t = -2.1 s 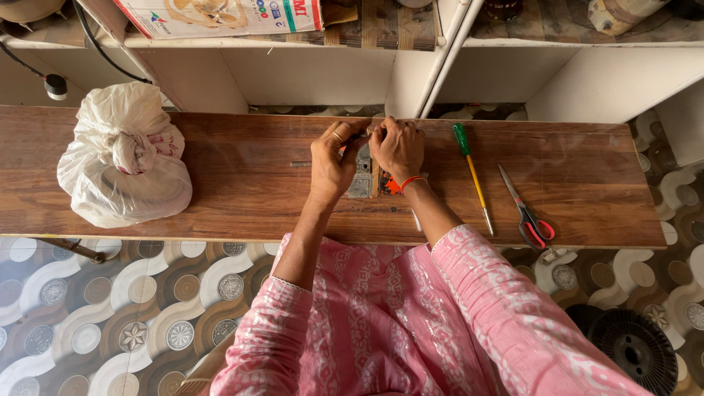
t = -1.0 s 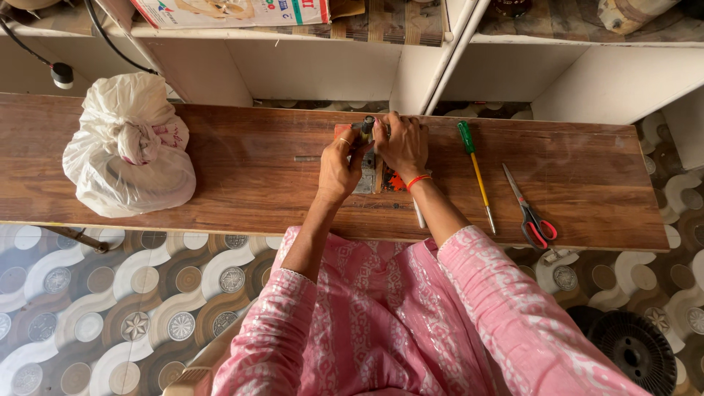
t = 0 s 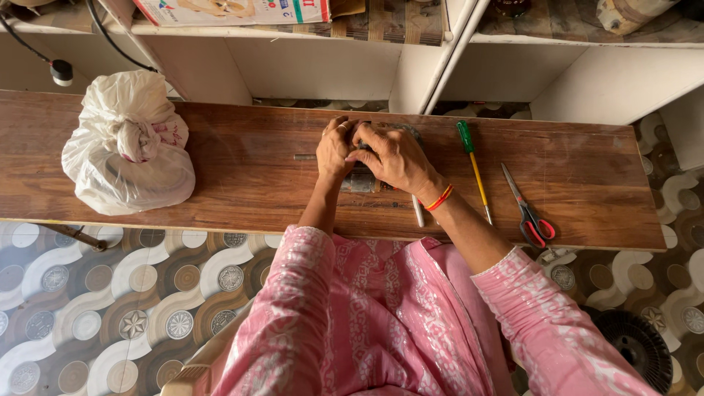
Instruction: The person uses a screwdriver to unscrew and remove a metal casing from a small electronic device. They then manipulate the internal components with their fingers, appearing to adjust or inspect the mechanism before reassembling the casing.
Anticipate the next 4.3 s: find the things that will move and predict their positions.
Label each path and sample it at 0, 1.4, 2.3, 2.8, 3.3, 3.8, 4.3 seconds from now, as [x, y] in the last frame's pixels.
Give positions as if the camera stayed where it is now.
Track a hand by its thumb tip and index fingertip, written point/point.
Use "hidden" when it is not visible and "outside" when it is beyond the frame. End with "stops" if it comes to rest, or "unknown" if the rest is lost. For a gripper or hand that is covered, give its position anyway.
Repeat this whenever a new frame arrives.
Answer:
black-handled screwdriver: [364, 145] [361, 139] [367, 133] [389, 133] [382, 134] stops
right hand: [349, 157]/[360, 141] [346, 150]/[354, 135] [341, 136]/[367, 117] [367, 140]/[389, 125] [364, 142]/[375, 120] [363, 145]/[381, 125] [362, 149]/[381, 133]

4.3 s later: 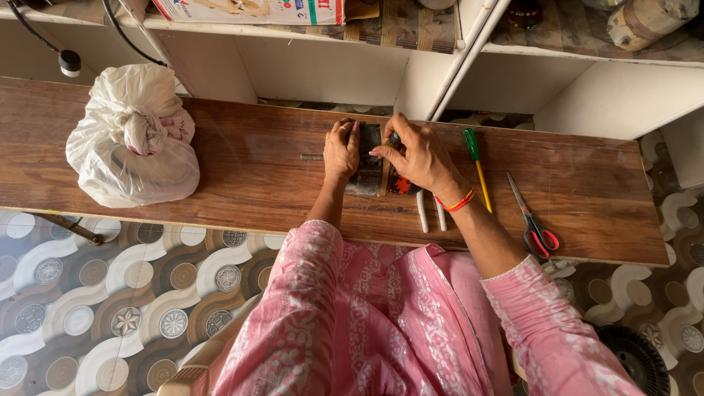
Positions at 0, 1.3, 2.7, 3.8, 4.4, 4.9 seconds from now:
black-handled screwdriver: [392, 141] [389, 137] [376, 140] [384, 134] [380, 139] [377, 134]
right hand: [371, 152]/[391, 136] [378, 139]/[384, 130] [374, 142]/[375, 130] [358, 146]/[383, 123] [373, 138]/[377, 129] [374, 138]/[382, 122]

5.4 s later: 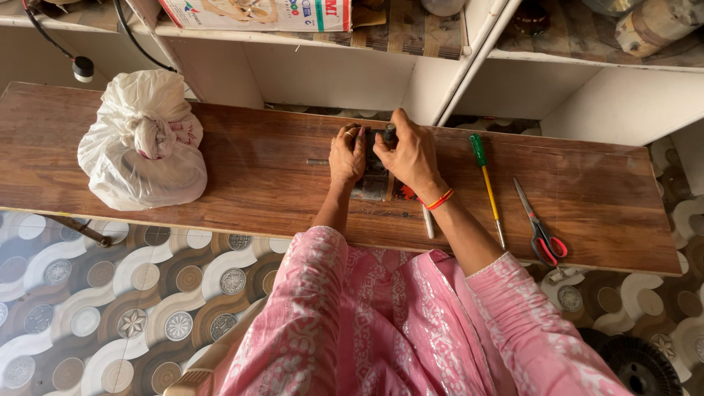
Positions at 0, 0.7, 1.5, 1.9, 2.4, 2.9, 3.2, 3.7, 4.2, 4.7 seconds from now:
black-handled screwdriver: [387, 136] [415, 135] [402, 128] [398, 130] stops
left hand: [360, 129]/[357, 129] [361, 131]/[358, 130] [353, 131]/[352, 122] [321, 171]/[333, 163] [332, 177]/[329, 160] [323, 172]/[325, 171] [331, 181]/[330, 154] [326, 173]/[326, 174] [335, 178]/[331, 160] [325, 174]/[324, 162]
right hand: [374, 132]/[395, 132] [421, 110]/[430, 115] [408, 107]/[424, 97] [407, 107]/[420, 98] stops

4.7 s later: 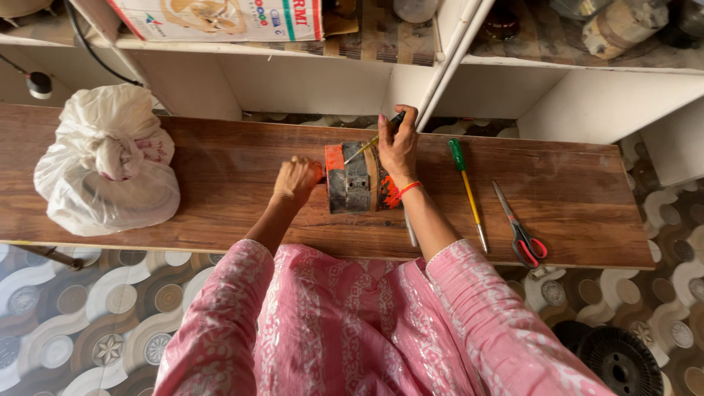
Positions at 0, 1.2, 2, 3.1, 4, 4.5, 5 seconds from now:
black-handled screwdriver: [375, 139] [385, 150] [381, 143] stops
left hand: [306, 182]/[305, 170] [325, 145]/[325, 146] [332, 154]/[331, 158] [331, 155]/[331, 156] stops
right hand: [381, 115]/[395, 109] [393, 134]/[410, 132] [391, 128]/[408, 130] stops

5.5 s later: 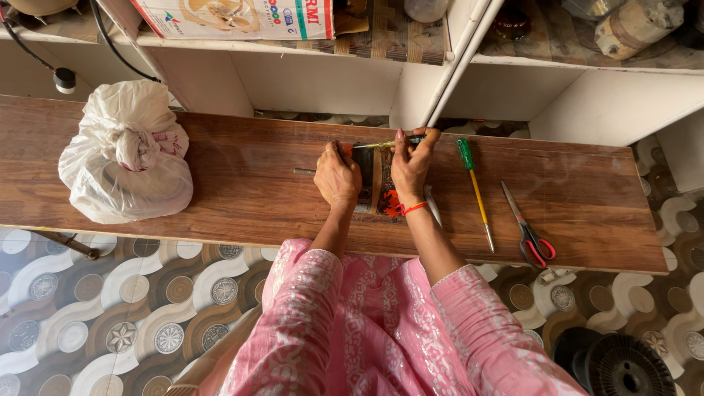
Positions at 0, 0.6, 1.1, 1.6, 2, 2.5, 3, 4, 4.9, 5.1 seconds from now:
black-handled screwdriver: [389, 143] [391, 142] [403, 128] [422, 137] [410, 163] [412, 163] [416, 163] [406, 180] [409, 178] [417, 171]
left hand: [341, 148]/[339, 150] [348, 141]/[345, 144] [349, 130]/[346, 141] [356, 132]/[351, 140] [357, 133]/[351, 142] [398, 158]/[373, 132] [398, 150]/[364, 135] [381, 141]/[360, 143] [379, 143]/[362, 143] [372, 139]/[364, 144]
right hand: [400, 130]/[415, 132] [404, 129]/[418, 132] [417, 120]/[431, 118] [432, 122]/[444, 103] [412, 162]/[415, 145] [411, 160]/[420, 143] [411, 163]/[427, 148] [393, 190]/[396, 176] [398, 191]/[405, 176] [409, 178]/[421, 165]

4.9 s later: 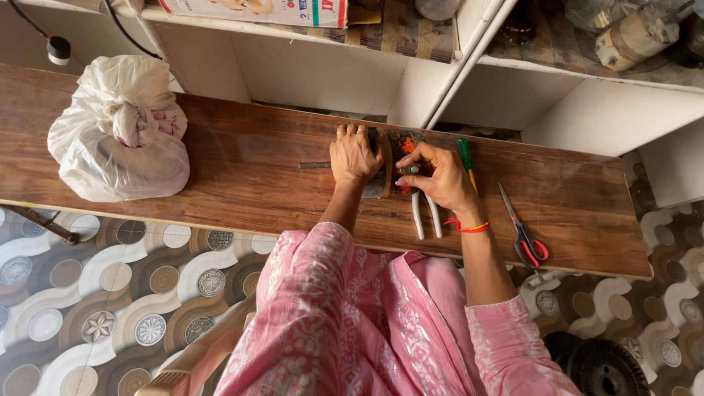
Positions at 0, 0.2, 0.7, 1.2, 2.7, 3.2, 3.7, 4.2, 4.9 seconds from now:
black-handled screwdriver: [410, 169] [419, 162] [414, 147] [407, 154] [400, 170] [394, 171] [398, 165] [397, 160] [388, 184]
right hand: [399, 181]/[407, 167] [411, 168]/[423, 157] [408, 143]/[415, 135] [396, 158]/[401, 147] [367, 163]/[396, 142] [366, 163]/[394, 121] [365, 157]/[371, 127] [367, 150]/[374, 131] [358, 177]/[373, 153]

